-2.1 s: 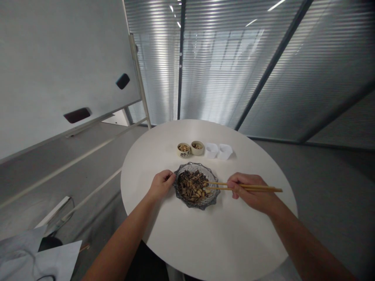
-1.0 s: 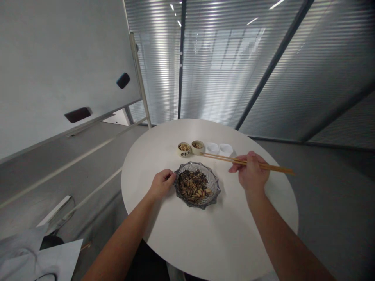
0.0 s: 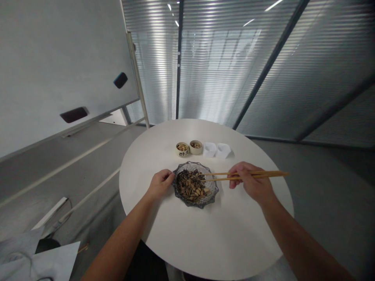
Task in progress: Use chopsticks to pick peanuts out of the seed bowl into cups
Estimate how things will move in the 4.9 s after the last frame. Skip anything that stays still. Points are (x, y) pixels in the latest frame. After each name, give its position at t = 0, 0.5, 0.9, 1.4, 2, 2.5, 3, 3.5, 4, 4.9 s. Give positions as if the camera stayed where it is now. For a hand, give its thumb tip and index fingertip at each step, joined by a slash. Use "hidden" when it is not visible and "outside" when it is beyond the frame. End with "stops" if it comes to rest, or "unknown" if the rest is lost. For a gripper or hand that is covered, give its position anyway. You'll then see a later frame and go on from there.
pair of wooden chopsticks: (247, 176) (246, 183) (245, 188) (252, 184) (245, 165) (225, 146) (246, 174) (248, 200) (244, 205) (239, 154)
peanut: hidden hidden (204, 188) (204, 179) (203, 157) hidden hidden hidden hidden hidden
peanut: hidden hidden hidden hidden hidden hidden hidden (198, 191) (198, 192) (200, 145)
right hand: (236, 164)/(231, 174) (234, 173)/(232, 185) (231, 179)/(234, 193) (244, 172)/(238, 184) (251, 153)/(246, 164) (224, 137)/(220, 143) (236, 162)/(232, 169) (239, 187)/(233, 197) (234, 193)/(229, 203) (244, 143)/(233, 152)

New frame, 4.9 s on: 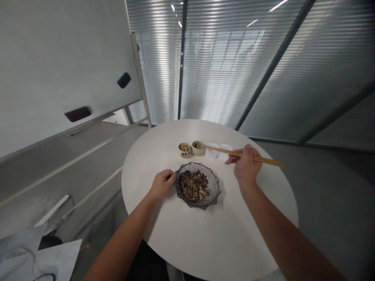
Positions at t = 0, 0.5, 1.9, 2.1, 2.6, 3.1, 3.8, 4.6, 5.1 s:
pair of wooden chopsticks: (243, 155) (224, 149) (246, 218) (246, 219) (247, 217) (256, 208) (248, 206) (251, 183) (227, 151)
peanut: hidden hidden hidden hidden hidden hidden (203, 186) (203, 165) (201, 146)
right hand: (248, 144)/(237, 153) (220, 141)/(218, 148) (233, 204)/(230, 210) (234, 206)/(230, 210) (235, 205)/(232, 208) (237, 198)/(235, 202) (232, 196)/(233, 202) (242, 170)/(239, 176) (223, 142)/(221, 149)

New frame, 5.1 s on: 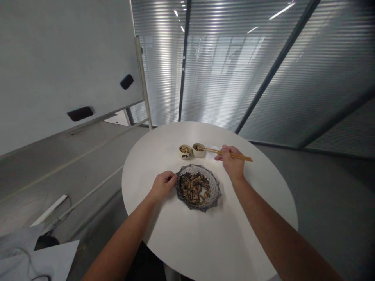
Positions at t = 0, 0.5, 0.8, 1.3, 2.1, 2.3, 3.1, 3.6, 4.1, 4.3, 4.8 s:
pair of wooden chopsticks: (227, 154) (248, 182) (251, 207) (243, 203) (237, 205) (239, 205) (243, 204) (247, 206) (246, 209) (251, 209) (249, 208)
right hand: (224, 145)/(221, 151) (242, 170)/(235, 177) (244, 195)/(237, 203) (236, 192)/(229, 201) (229, 193)/(224, 203) (231, 192)/(226, 201) (236, 193)/(232, 203) (236, 193)/(233, 203) (235, 197)/(231, 207) (236, 197)/(235, 207) (233, 195)/(234, 209)

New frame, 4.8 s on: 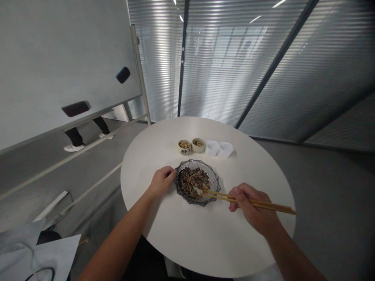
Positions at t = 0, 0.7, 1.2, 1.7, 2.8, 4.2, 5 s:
pair of wooden chopsticks: (249, 202) (267, 194) (228, 148) (251, 169) (258, 192) (241, 170) (236, 183)
peanut: (205, 193) (217, 176) (202, 143) hidden hidden hidden hidden
right hand: (233, 189)/(234, 203) (251, 176)/(242, 183) (225, 138)/(223, 146) (238, 157)/(235, 166) (252, 179)/(244, 185) (237, 160)/(233, 165) (233, 175)/(227, 181)

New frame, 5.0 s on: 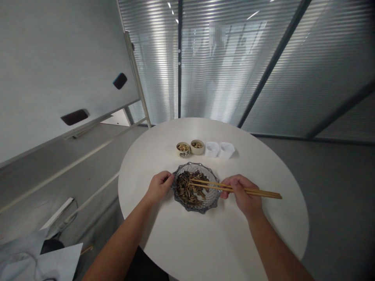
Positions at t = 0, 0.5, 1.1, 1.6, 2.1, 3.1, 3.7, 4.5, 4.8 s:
pair of wooden chopsticks: (236, 189) (235, 193) (230, 202) (231, 197) (236, 184) (250, 179) (244, 158) (242, 177) (236, 181)
sunflower seed: hidden hidden hidden hidden (189, 180) (205, 162) hidden hidden hidden
right hand: (232, 180)/(226, 186) (229, 183)/(223, 190) (222, 197)/(217, 202) (225, 189)/(219, 196) (244, 171)/(236, 182) (263, 167)/(253, 176) (245, 149)/(238, 155) (240, 167)/(234, 174) (232, 171)/(227, 180)

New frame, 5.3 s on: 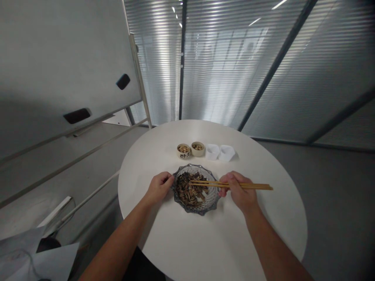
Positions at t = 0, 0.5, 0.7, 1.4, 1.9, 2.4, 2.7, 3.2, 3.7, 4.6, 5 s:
pair of wooden chopsticks: (231, 185) (231, 188) (231, 188) (232, 186) (231, 185) (234, 183) (230, 184) (232, 183) (232, 177) (246, 163) (251, 170)
sunflower seed: hidden hidden hidden hidden hidden hidden hidden hidden (198, 173) (213, 149) hidden
right hand: (227, 174)/(222, 184) (225, 178)/(221, 189) (227, 176)/(222, 187) (224, 178)/(221, 186) (227, 173)/(222, 184) (233, 171)/(226, 180) (226, 174)/(222, 182) (231, 169)/(224, 180) (240, 165)/(237, 175) (249, 155)/(241, 160) (257, 160)/(245, 167)

